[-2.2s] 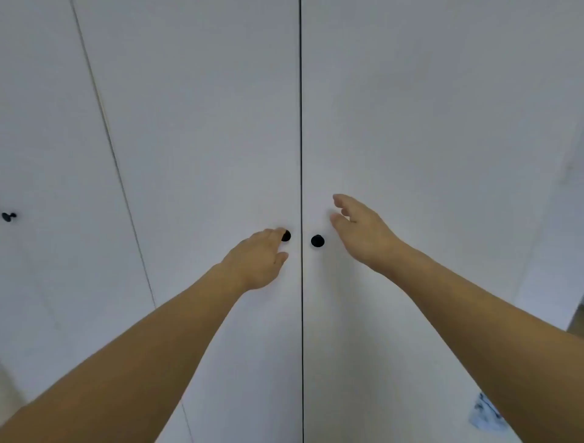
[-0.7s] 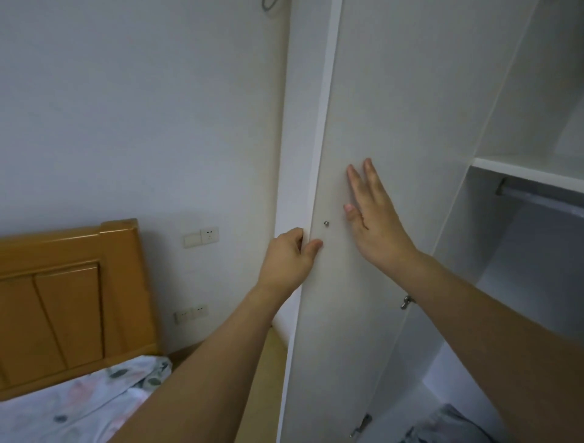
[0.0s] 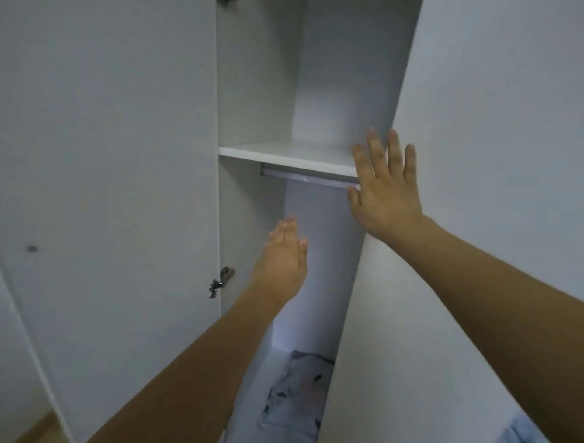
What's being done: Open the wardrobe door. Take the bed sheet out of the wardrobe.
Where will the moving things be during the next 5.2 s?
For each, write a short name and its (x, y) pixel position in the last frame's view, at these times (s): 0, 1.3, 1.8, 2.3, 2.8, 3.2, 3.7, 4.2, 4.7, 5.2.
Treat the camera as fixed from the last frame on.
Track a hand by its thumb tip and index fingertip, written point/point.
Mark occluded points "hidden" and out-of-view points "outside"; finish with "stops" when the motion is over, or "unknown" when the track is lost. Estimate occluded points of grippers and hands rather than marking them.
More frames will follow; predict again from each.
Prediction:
white wardrobe door with black knob: (474, 219) outside outside outside stops
floral pillowcase-like bed sheet: (297, 397) (297, 397) (297, 397) (297, 397) (297, 397) (297, 397) (297, 397) (340, 387) (339, 389) (333, 399)
left hand: (302, 238)/(292, 216) outside/(536, 433) outside outside (334, 339)/(329, 314) (324, 344)/(320, 327) (332, 369)/(331, 361) (336, 388)/(338, 370) (334, 388)/(332, 372) (328, 389)/(328, 385)
right hand: (351, 184)/(362, 140) outside unknown

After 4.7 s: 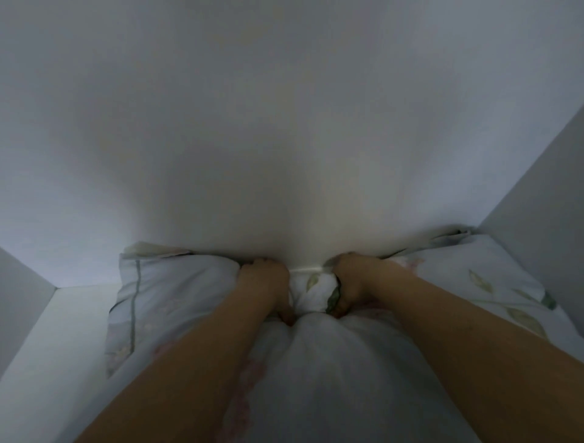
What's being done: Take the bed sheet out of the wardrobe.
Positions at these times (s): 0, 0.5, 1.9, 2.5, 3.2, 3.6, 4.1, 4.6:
left hand: (294, 322)/(275, 278) (278, 351)/(275, 336) unknown
right hand: (329, 317)/(332, 287) (342, 340)/(341, 321) unknown

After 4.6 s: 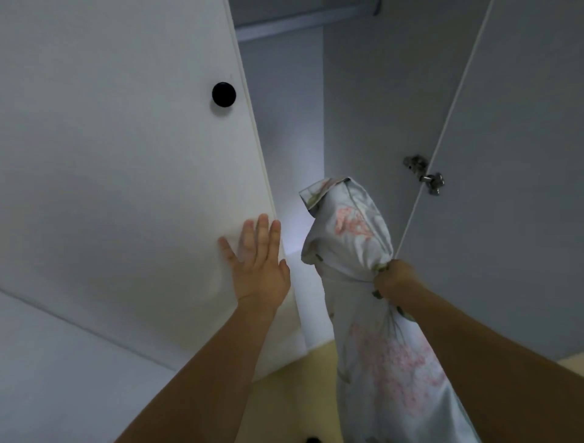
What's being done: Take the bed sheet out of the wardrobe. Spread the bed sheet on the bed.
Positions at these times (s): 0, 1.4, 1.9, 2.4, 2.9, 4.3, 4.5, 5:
white wardrobe door with black knob: (132, 174) hidden (163, 245) stops
white wardrobe door with black knob: (506, 210) outside outside (446, 224) (363, 173) (338, 205) (338, 205) hidden
floral pillowcase-like bed sheet: (374, 324) outside outside (443, 401) (389, 382) (361, 381) (328, 387) outside
left hand: (283, 257)/(268, 220) outside (532, 377)/(540, 350) (360, 325)/(369, 286) (303, 263)/(317, 230) (308, 369)/(299, 353) (270, 383)/(261, 383) outside
right hand: (379, 284)/(383, 278) outside outside (462, 344)/(467, 331) (388, 353)/(396, 345) (365, 353)/(361, 348) (325, 362)/(316, 352) outside

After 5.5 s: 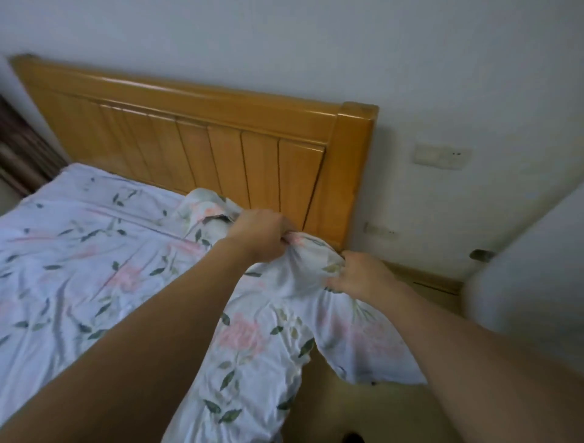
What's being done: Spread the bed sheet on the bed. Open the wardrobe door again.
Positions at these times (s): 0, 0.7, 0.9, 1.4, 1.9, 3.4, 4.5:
floral pillowcase-like bed sheet: (315, 297) (204, 250) (220, 255) (239, 246) (242, 248) (262, 223) hidden
left hand: (277, 238)/(282, 244) (171, 195)/(166, 197) (192, 215)/(190, 215) (222, 212)/(224, 210) (229, 215)/(218, 212) (340, 203)/(331, 194) outside
right hand: (323, 284)/(335, 272) (211, 232)/(213, 226) (226, 237)/(229, 234) (251, 229)/(252, 230) (256, 232)/(259, 234) (370, 213)/(372, 203) outside

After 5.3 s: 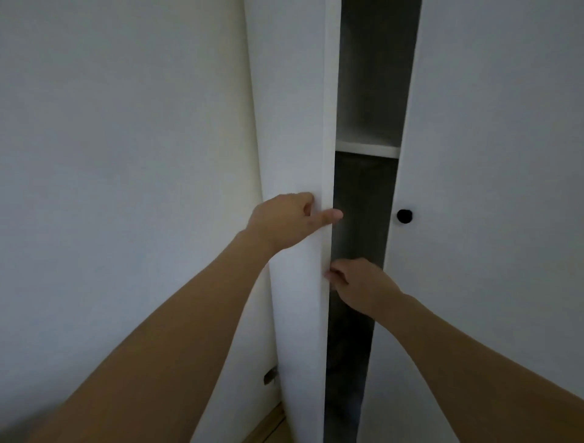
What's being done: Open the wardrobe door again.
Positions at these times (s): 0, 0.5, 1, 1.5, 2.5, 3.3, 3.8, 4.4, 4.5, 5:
white wardrobe door with black knob: (297, 201) (207, 221) (181, 200) (209, 168) (209, 168) (209, 168) hidden hidden hidden hidden
white wardrobe door with black knob: (488, 219) (488, 219) (488, 219) (488, 219) (488, 219) (484, 252) (477, 369) outside hidden hidden
left hand: (338, 212)/(306, 220) (187, 218)/(169, 224) (112, 207)/(113, 210) (153, 200)/(131, 179) (380, 225)/(393, 221) (365, 269)/(372, 274) (366, 403)/(454, 377) unknown
right hand: (324, 273)/(329, 284) (203, 282)/(212, 229) (183, 249)/(164, 209) (261, 205)/(255, 174) (388, 157)/(443, 104) (374, 180)/(427, 114) (403, 262)/(436, 156) unknown

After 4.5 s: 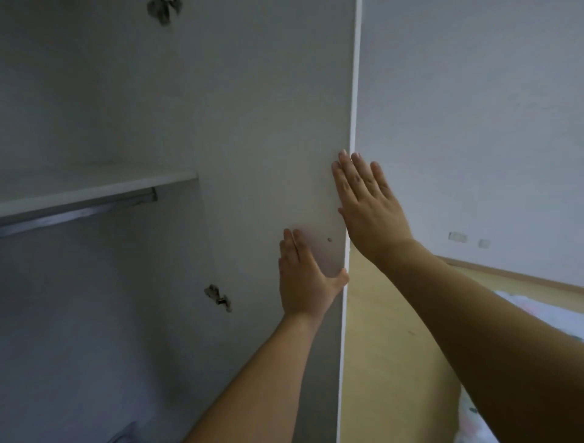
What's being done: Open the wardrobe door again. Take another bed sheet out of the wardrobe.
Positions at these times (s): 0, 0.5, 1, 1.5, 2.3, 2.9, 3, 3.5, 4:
white wardrobe door with black knob: (278, 210) (280, 218) (266, 335) stops
floral pillowcase-like bed sheet: (125, 434) (125, 434) (125, 434) (125, 434) outside outside outside outside outside
left hand: (342, 268)/(294, 234) (322, 254)/(289, 224) (141, 332)/(113, 313) outside outside outside outside outside outside
right hand: (352, 202)/(341, 158) (338, 207)/(328, 165) (186, 298)/(176, 264) outside/(25, 431) outside outside outside outside outside

